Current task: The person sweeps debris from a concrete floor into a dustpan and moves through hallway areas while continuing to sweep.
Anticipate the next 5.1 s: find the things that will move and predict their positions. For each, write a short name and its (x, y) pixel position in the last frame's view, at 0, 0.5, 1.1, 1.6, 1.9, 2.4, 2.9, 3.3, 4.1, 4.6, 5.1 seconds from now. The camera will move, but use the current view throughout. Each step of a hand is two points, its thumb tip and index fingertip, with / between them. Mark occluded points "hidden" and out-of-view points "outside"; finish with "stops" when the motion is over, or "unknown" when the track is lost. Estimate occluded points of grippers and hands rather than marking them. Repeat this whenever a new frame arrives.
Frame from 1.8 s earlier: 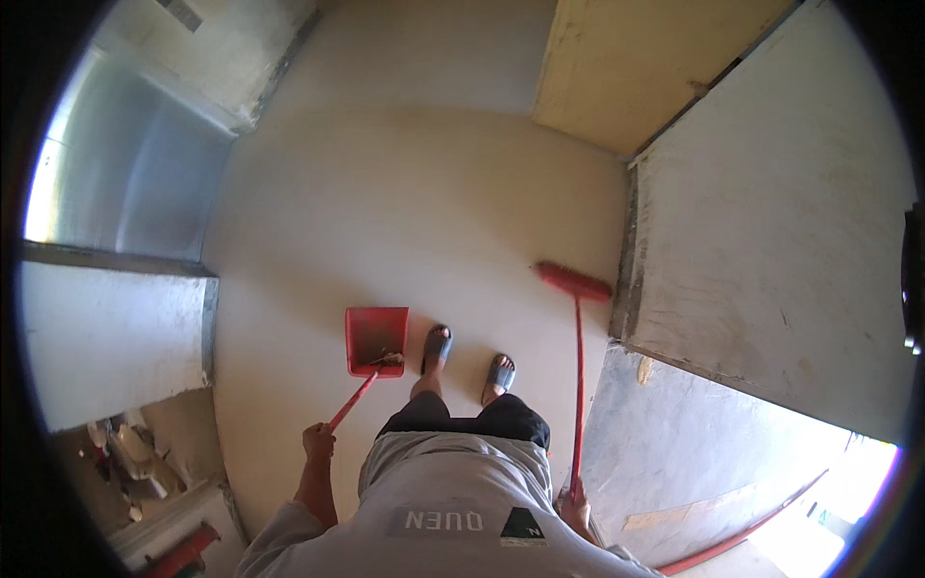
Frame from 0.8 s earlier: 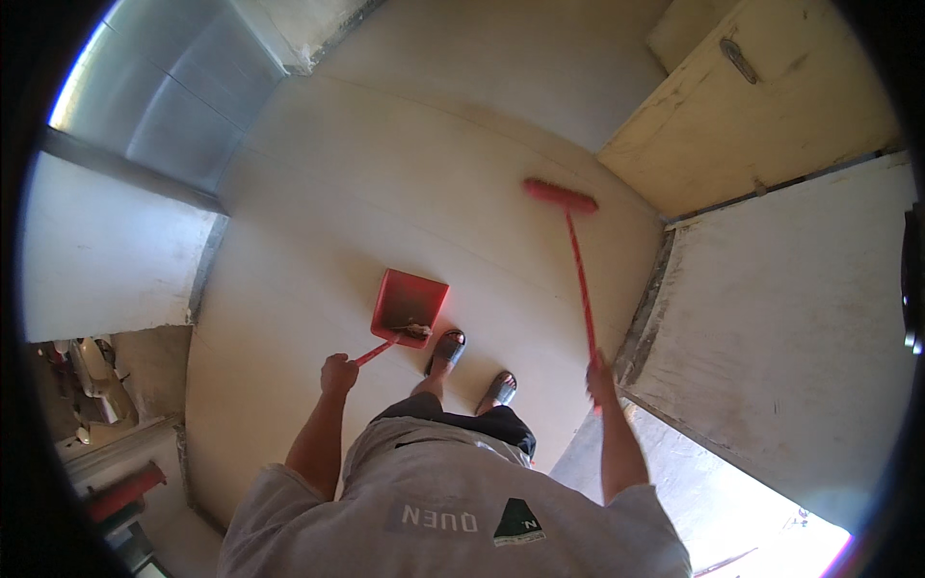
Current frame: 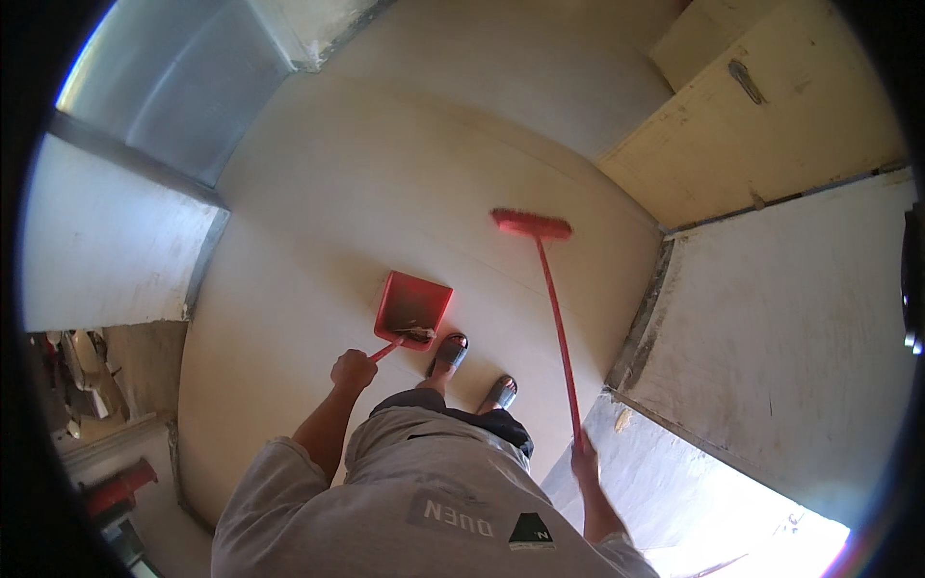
red broom: (558, 318) (519, 230) (557, 399) (535, 339) (570, 401) (617, 402) (565, 451) (573, 445) (563, 483) (534, 481) (526, 479)
red long-handled dustpan: (410, 316) (403, 319) (412, 322) (403, 327) (417, 323) (484, 328) (519, 352) (500, 355) (490, 363) (492, 370) (492, 373)
left hand: (368, 360)/(364, 362) (365, 370)/(363, 369) (361, 372)/(362, 377) (330, 376)/(332, 384) (353, 367)/(350, 369) (405, 346)/(400, 346) (438, 355)/(432, 350) (409, 341)/(406, 336) (420, 339)/(414, 337) (437, 344)/(439, 338) (449, 351)/(451, 343)
right hand: (576, 440)/(584, 426) (555, 315)/(558, 298) (591, 512)/(598, 498) (587, 434)/(590, 420) (607, 507)/(612, 493) (598, 490)/(605, 477) (526, 542)/(541, 522) (535, 547)/(550, 530) (514, 571)/(529, 558) (464, 534)/(490, 524) (462, 532)/(485, 520)

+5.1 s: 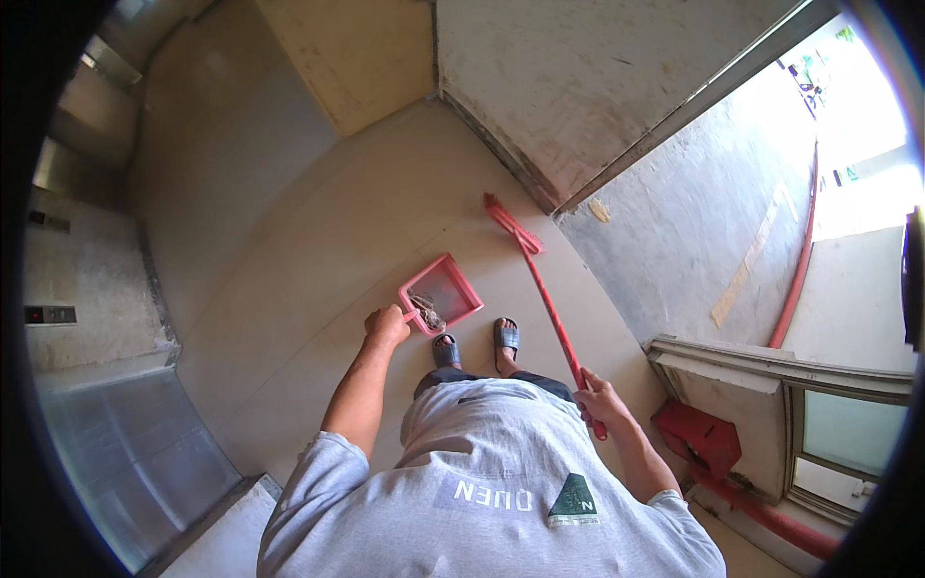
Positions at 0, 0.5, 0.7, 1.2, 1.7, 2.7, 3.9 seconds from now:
red broom: (552, 311) (501, 320) (525, 301) (503, 308) (539, 358) (564, 344) (549, 422)
red long-handled dustpan: (438, 298) (436, 302) (436, 296) (431, 299) (424, 329) hidden hidden
left hand: (399, 325)/(395, 321) (398, 324)/(393, 319) (393, 327)/(389, 323) (388, 318)/(382, 315) (354, 348)/(339, 339) unknown
right hand: (578, 396)/(584, 368) (596, 430)/(590, 404) (592, 412)/(591, 382) (581, 399)/(570, 380) (535, 443)/(539, 413) (522, 468)/(519, 471) (518, 454)/(513, 466)

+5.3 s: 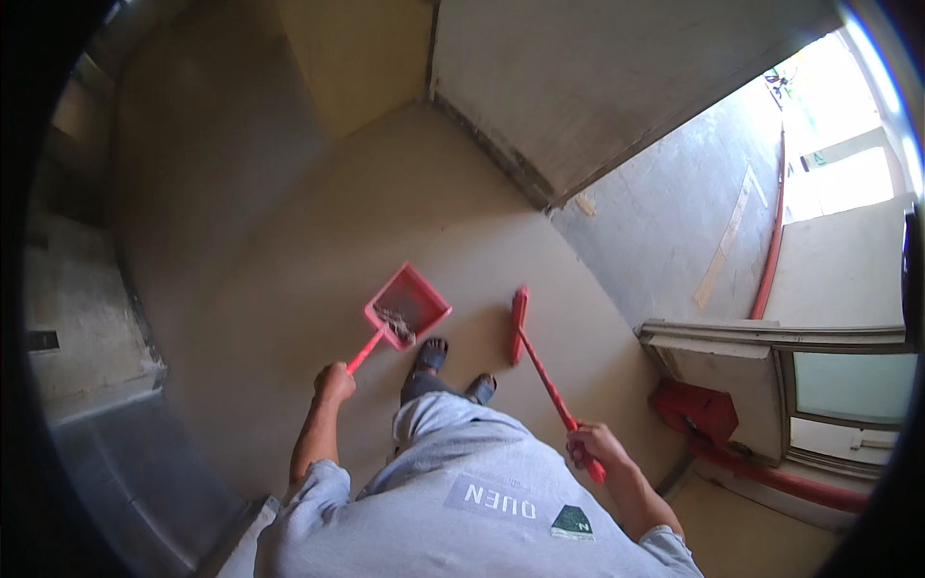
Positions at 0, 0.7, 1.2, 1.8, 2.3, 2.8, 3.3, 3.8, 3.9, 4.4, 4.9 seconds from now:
red broom: (542, 373) (509, 254) (540, 332) (581, 336) (508, 356) (558, 354) (536, 345) (546, 377) (518, 354) (502, 323) (462, 290)
red long-handled dustpan: (402, 311) (385, 303) (392, 303) (426, 297) (438, 301) (439, 300) (439, 302) (415, 300) (416, 301) (410, 297) (380, 306)
left hand: (347, 376)/(345, 374) (335, 379)/(333, 378) (329, 369)/(328, 371) (370, 332)/(369, 327) (396, 323)/(394, 317) (393, 324)/(391, 319) (382, 324)/(380, 317) (364, 326)/(362, 319) (366, 323)/(363, 316) (369, 321)/(367, 316) (346, 357)/(343, 355)
right hand: (572, 432)/(568, 434) (554, 325)/(546, 300) (627, 424)/(616, 398) (598, 428)/(605, 406) (561, 454)/(555, 436) (579, 458)/(580, 431) (587, 461)/(582, 437) (559, 459)/(562, 435) (555, 448)/(554, 426) (543, 432)/(547, 403) (566, 416)/(559, 386)

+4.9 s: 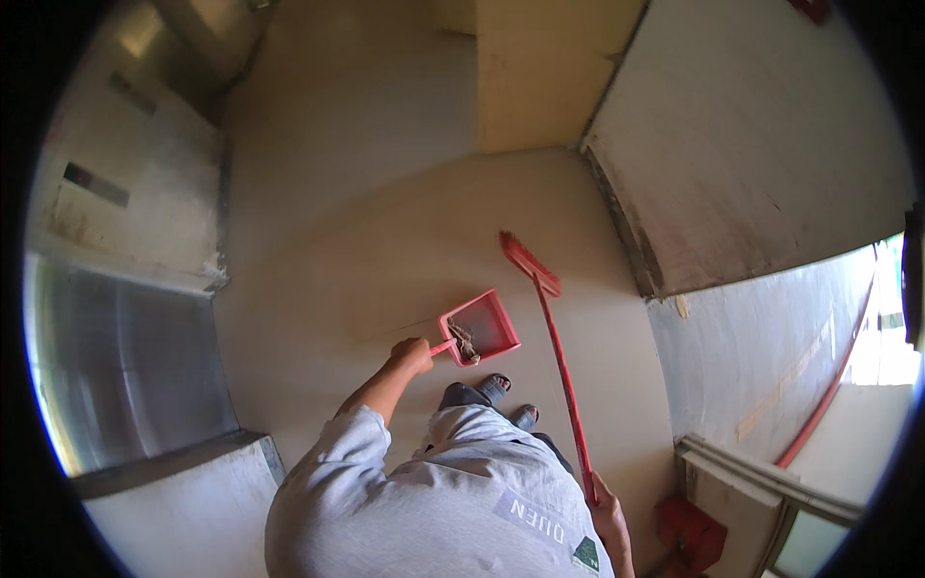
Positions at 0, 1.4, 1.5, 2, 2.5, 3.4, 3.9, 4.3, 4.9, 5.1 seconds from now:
red broom: (558, 353) (412, 196) (401, 172) (444, 272) (412, 262) (287, 273) (280, 253) (331, 143) (226, 251) (193, 299)
red long-handled dustpan: (476, 331) (356, 374) (351, 364) (345, 360) (345, 359) (349, 363) (332, 361) (309, 356) (269, 338) (270, 341)
left hand: (423, 361)/(420, 358) (376, 448)/(380, 449) (368, 440)/(372, 442) (365, 424)/(371, 425) (360, 418)/(367, 420) (386, 422)/(391, 427) (367, 411)/(372, 409) (341, 395)/(346, 393) (298, 375)/(302, 373) (297, 379)/(303, 382)
right hand: (588, 501)/(597, 473) (464, 232)/(454, 213) (444, 204)/(440, 193) (570, 328)/(554, 306) (516, 299)/(503, 279) (365, 223)/(349, 225) (332, 180)/(323, 192) (398, 77)/(392, 81) (264, 182)/(262, 187) (217, 245)/(219, 251)

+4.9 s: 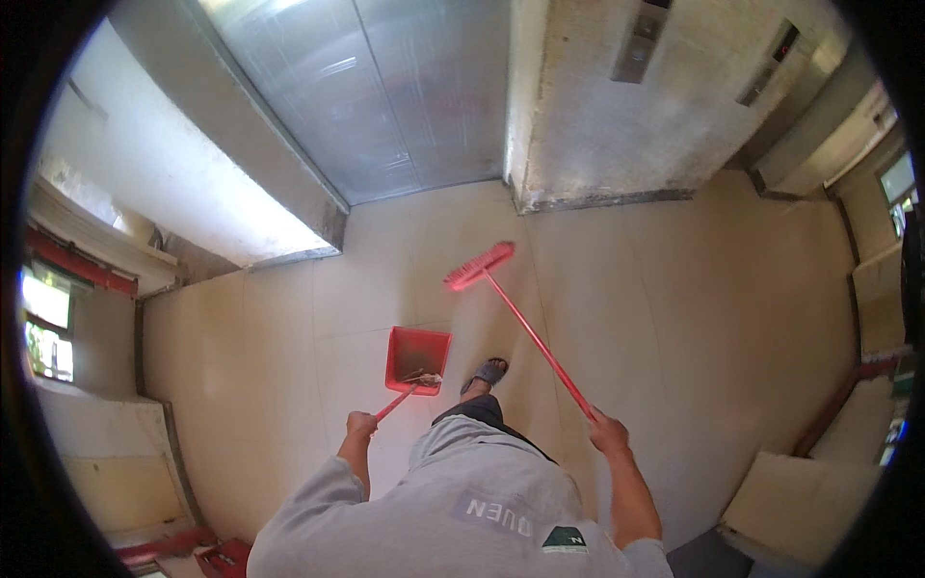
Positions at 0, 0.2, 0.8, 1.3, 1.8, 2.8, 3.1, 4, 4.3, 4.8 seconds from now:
red broom: (526, 325) (468, 255) (573, 365) (564, 339) (401, 226) (554, 317) (466, 287) (542, 344) (636, 367) (532, 299)
red long-handled dustpan: (416, 366) (418, 353) (408, 333) (401, 331) (386, 328) (383, 336) (387, 342) (366, 377) (399, 342) (416, 327)
left hand: (371, 420)/(373, 426) (368, 413)/(368, 413) (362, 386)/(359, 386) (370, 382)/(362, 384) (370, 382)/(367, 383) (373, 377)/(370, 379) (370, 403)/(368, 403) (346, 436)/(347, 434) (364, 398)/(365, 395) (381, 371)/(376, 370)
right hand: (591, 422)/(591, 406) (531, 329)/(527, 318) (633, 473)/(639, 460) (633, 446)/(638, 434) (478, 262)/(477, 252) (663, 383)/(660, 367) (583, 341)/(580, 327) (657, 391)/(654, 378) (709, 439)/(712, 427) (615, 390)/(616, 375)

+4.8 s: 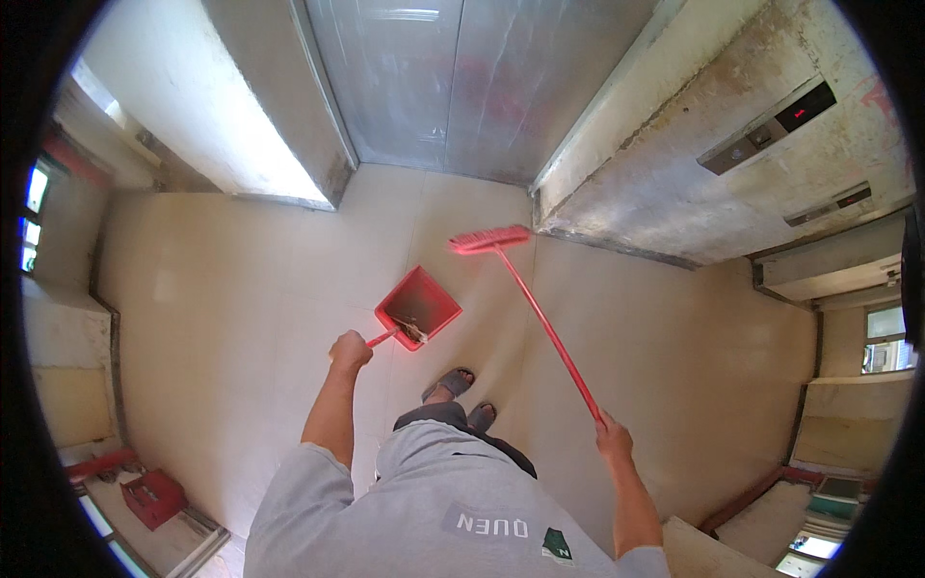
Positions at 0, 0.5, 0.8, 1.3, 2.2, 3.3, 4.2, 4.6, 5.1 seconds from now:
red broom: (541, 315) (421, 232) (478, 240) (513, 306) (516, 508) (603, 503) (534, 531) (650, 510) (601, 459)
red long-handled dustpan: (415, 312) (389, 317) (389, 313) (390, 320) (404, 324) (514, 364) (577, 380) (606, 358) (634, 342)
left hand: (364, 350)/(357, 347) (359, 348)/(352, 342) (355, 352)/(348, 346) (357, 349)/(344, 345) (320, 331)/(317, 332) (424, 335)/(415, 337) (509, 341)/(503, 346) (552, 319)/(550, 324) (588, 309)/(585, 313)
right hand: (601, 425)/(604, 410) (499, 311)/(498, 300) (536, 329)/(537, 317) (551, 421)/(558, 403) outside (512, 543)/(516, 543) (439, 563)/(444, 563) (593, 537)/(593, 533) (494, 529)/(503, 528)

